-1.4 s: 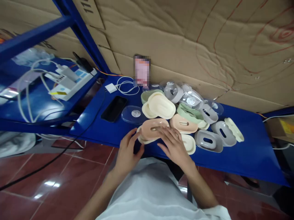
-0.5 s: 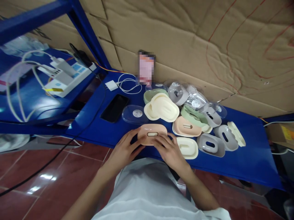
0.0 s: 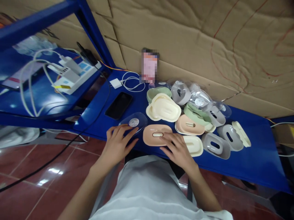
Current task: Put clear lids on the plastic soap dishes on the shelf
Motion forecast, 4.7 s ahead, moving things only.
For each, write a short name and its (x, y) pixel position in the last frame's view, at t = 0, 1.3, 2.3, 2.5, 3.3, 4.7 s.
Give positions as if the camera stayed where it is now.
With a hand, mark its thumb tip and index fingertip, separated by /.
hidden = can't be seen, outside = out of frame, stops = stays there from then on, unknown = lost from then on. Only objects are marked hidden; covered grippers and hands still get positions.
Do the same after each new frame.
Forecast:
pink soap dish: (158, 135) (159, 140) (280, 158) (260, 153) stops
clear plastic lid: (133, 123) (159, 137) (283, 158) (263, 153) stops
pink soap dish: (190, 125) (190, 125) (190, 125) (190, 125) (190, 125) (173, 147)
cream oval tray: (192, 145) (192, 145) (192, 145) (192, 145) (177, 143) (171, 154)
cream oval tray: (167, 109) (167, 109) (162, 119) (158, 121) (152, 129) (149, 126)
left hand: (135, 137)/(138, 128) (150, 149)/(155, 147) (155, 138)/(158, 131) (150, 137)/(153, 132) (144, 141)/(148, 136) (158, 153)/(164, 150)
right hand: (162, 147)/(159, 138) (164, 150)/(159, 140) (257, 158)/outside (250, 153)/(271, 153) (185, 148)/(182, 139) (177, 161)/(173, 157)

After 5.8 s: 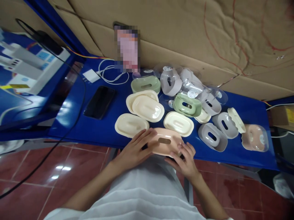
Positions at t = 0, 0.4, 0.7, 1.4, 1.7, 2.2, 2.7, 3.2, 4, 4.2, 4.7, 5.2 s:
pink soap dish: (164, 141) (171, 144) (167, 143) (263, 111) (196, 130) (165, 144) (168, 143) (168, 143) (165, 143) (167, 145) (229, 104) (239, 100)
cream oval tray: (163, 153) (170, 145) (167, 143) (261, 111) (196, 129) (165, 144) (168, 143) hidden hidden hidden hidden hidden
clear plastic lid: (192, 88) (192, 88) (192, 88) (192, 88) (192, 88) (192, 88) (188, 106) (171, 142) (165, 144) (168, 146) (234, 108) (241, 99)
cream oval tray: (132, 126) (132, 126) (132, 126) (134, 128) (137, 128) stops
left hand: (150, 148)/(158, 144) (158, 149)/(164, 144) (155, 149)/(161, 144) (137, 140)/(140, 138) (144, 142)/(150, 138) (154, 153)/(160, 148) (156, 150)/(162, 144) (156, 150)/(167, 145) (155, 147)/(162, 137) (152, 148)/(156, 141) (167, 160)/(175, 155) (140, 142)/(142, 139)
right hand: (168, 156)/(169, 152) (174, 157)/(175, 147) (171, 155)/(167, 147) (249, 123)/(260, 114) (197, 146)/(199, 137) (196, 121)/(199, 106) (195, 125)/(201, 112) (179, 141)/(178, 129) (162, 152)/(160, 136) (168, 157)/(164, 141) (218, 115)/(243, 97) (238, 96)/(248, 92)

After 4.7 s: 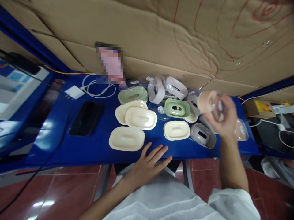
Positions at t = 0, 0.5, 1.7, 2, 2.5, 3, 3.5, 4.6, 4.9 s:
pink soap dish: (209, 104) (218, 98) (219, 104) stops
clear plastic lid: (214, 106) (220, 98) (221, 103) stops
cream oval tray: (127, 139) (129, 140) (121, 139) stops
cream oval tray: (177, 130) (177, 130) (160, 157) (157, 153) (154, 150) (148, 158) (152, 154) (152, 160) hidden
gray soap dish: (203, 136) (203, 136) (201, 135) (195, 137) (187, 139) (170, 145) (154, 145) (153, 152) (154, 157)
clear plastic lid: (164, 110) (164, 110) (164, 110) (164, 110) (164, 110) (164, 110) (164, 110) (176, 131) (155, 151)
left hand: (163, 165)/(170, 159) (134, 152)/(136, 149) (148, 159)/(153, 154) (145, 155)/(151, 152) (144, 155)/(150, 151) (144, 157)/(148, 154) (146, 156)/(151, 152) (146, 157)/(149, 154) (146, 157)/(147, 151)
right hand: (202, 115)/(218, 97) (216, 95)/(223, 91) (193, 142)/(194, 137) (193, 150)/(194, 146) (203, 153)/(201, 159) (171, 157)/(170, 150) (160, 154)/(154, 146) (181, 140)/(181, 131) (164, 157)/(159, 150)

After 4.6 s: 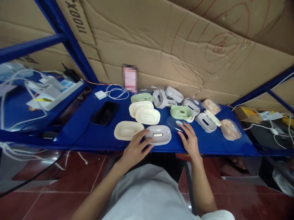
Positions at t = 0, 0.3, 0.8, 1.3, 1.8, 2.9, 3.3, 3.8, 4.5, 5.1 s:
cream oval tray: (129, 131) (129, 131) (129, 131) (129, 131) (145, 133) (151, 136) (158, 137) (156, 137) (157, 136) hidden
gray soap dish: (158, 135) (158, 137) (158, 136) (210, 119) (223, 111) stops
clear plastic lid: (176, 125) (159, 134) (158, 134) (212, 118) (224, 110) stops
green soap dish: (181, 113) (181, 113) (181, 113) (181, 113) (181, 113) (181, 113) (177, 129) (156, 135) stops
clear plastic lid: hidden hidden hidden hidden hidden (158, 92) (158, 92) (158, 92) (164, 106) (156, 134)
left hand: (150, 144)/(154, 140) (151, 145)/(153, 134) (150, 144)/(153, 136) (139, 140)/(141, 135) (146, 146)/(154, 139) (146, 145)/(149, 141) (148, 146)/(155, 139) (150, 145)/(155, 140) (149, 144)/(152, 134) (148, 143)/(148, 132)
right hand: (180, 132)/(180, 125) (166, 144)/(162, 135) (164, 146)/(161, 136) (207, 129)/(219, 117) (221, 109)/(228, 109) (191, 122)/(187, 120) (181, 142)/(176, 134) (163, 143)/(157, 135) (160, 113)/(161, 100) (157, 147)/(155, 134)

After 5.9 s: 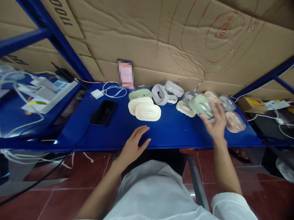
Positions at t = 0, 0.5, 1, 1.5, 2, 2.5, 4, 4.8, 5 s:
green soap dish: (202, 106) (247, 123) stops
clear plastic lid: (204, 106) (248, 122) stops
cream oval tray: (148, 112) (148, 112) (147, 118) (149, 124) (152, 129) (152, 129) (155, 129) (156, 133) (156, 128)
clear plastic lid: hidden (193, 97) (193, 97) (191, 97) (182, 117) (174, 123) (175, 118) stops
gray soap dish: (192, 102) (192, 102) (192, 102) (192, 102) (192, 102) (192, 102) (192, 102) (156, 126) (156, 127)
left hand: (148, 139)/(149, 128) (149, 139)/(151, 135) (146, 129)/(149, 124) (147, 134)/(151, 131) (148, 137)/(151, 136) (149, 137)/(151, 136) (148, 137)/(150, 137) (149, 137)/(152, 127) (149, 136)/(152, 130)
right hand: (200, 116)/(209, 103) (246, 120)/(252, 120) (212, 117)/(211, 111) (183, 101)/(187, 94) (183, 127)/(187, 116) (178, 135)/(174, 128) (195, 109)/(196, 103) (164, 137)/(157, 132) (164, 138)/(158, 131)

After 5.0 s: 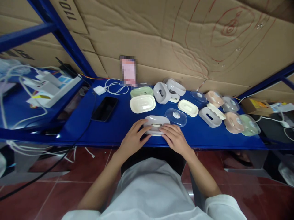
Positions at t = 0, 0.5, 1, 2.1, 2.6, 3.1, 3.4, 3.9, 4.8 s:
clear plastic lid: (176, 117) (175, 117) (157, 124) (159, 124) (194, 97) (194, 99) (194, 99) (194, 99) hidden
gray soap dish: (157, 125) (156, 126) (156, 126) (158, 126) (193, 99) (193, 100) (193, 100) (193, 100) hidden
cream oval tray: (142, 104) (142, 104) (142, 104) (142, 104) (142, 104) (143, 103) (151, 120) stops
cream scalloped tray: (188, 108) (188, 108) (188, 108) (188, 108) (188, 108) (187, 107) (173, 112) stops
gray soap dish: (161, 93) (161, 93) (161, 93) (161, 93) (161, 93) (161, 93) (161, 93) (161, 93) (171, 92)
left hand: (149, 134)/(152, 128) (150, 135)/(152, 129) (149, 134)/(150, 124) (149, 134)/(150, 122) (148, 133)/(151, 126) (146, 123)/(148, 112) (148, 129)/(152, 125) (149, 130)/(151, 127) (149, 130)/(151, 127)
right hand: (163, 136)/(158, 130) (175, 125)/(177, 115) (162, 136)/(160, 125) (163, 136)/(163, 124) (195, 101)/(198, 95) (179, 110)/(179, 108) (168, 119)/(166, 114) (168, 109)/(164, 104) (185, 94)/(183, 90)

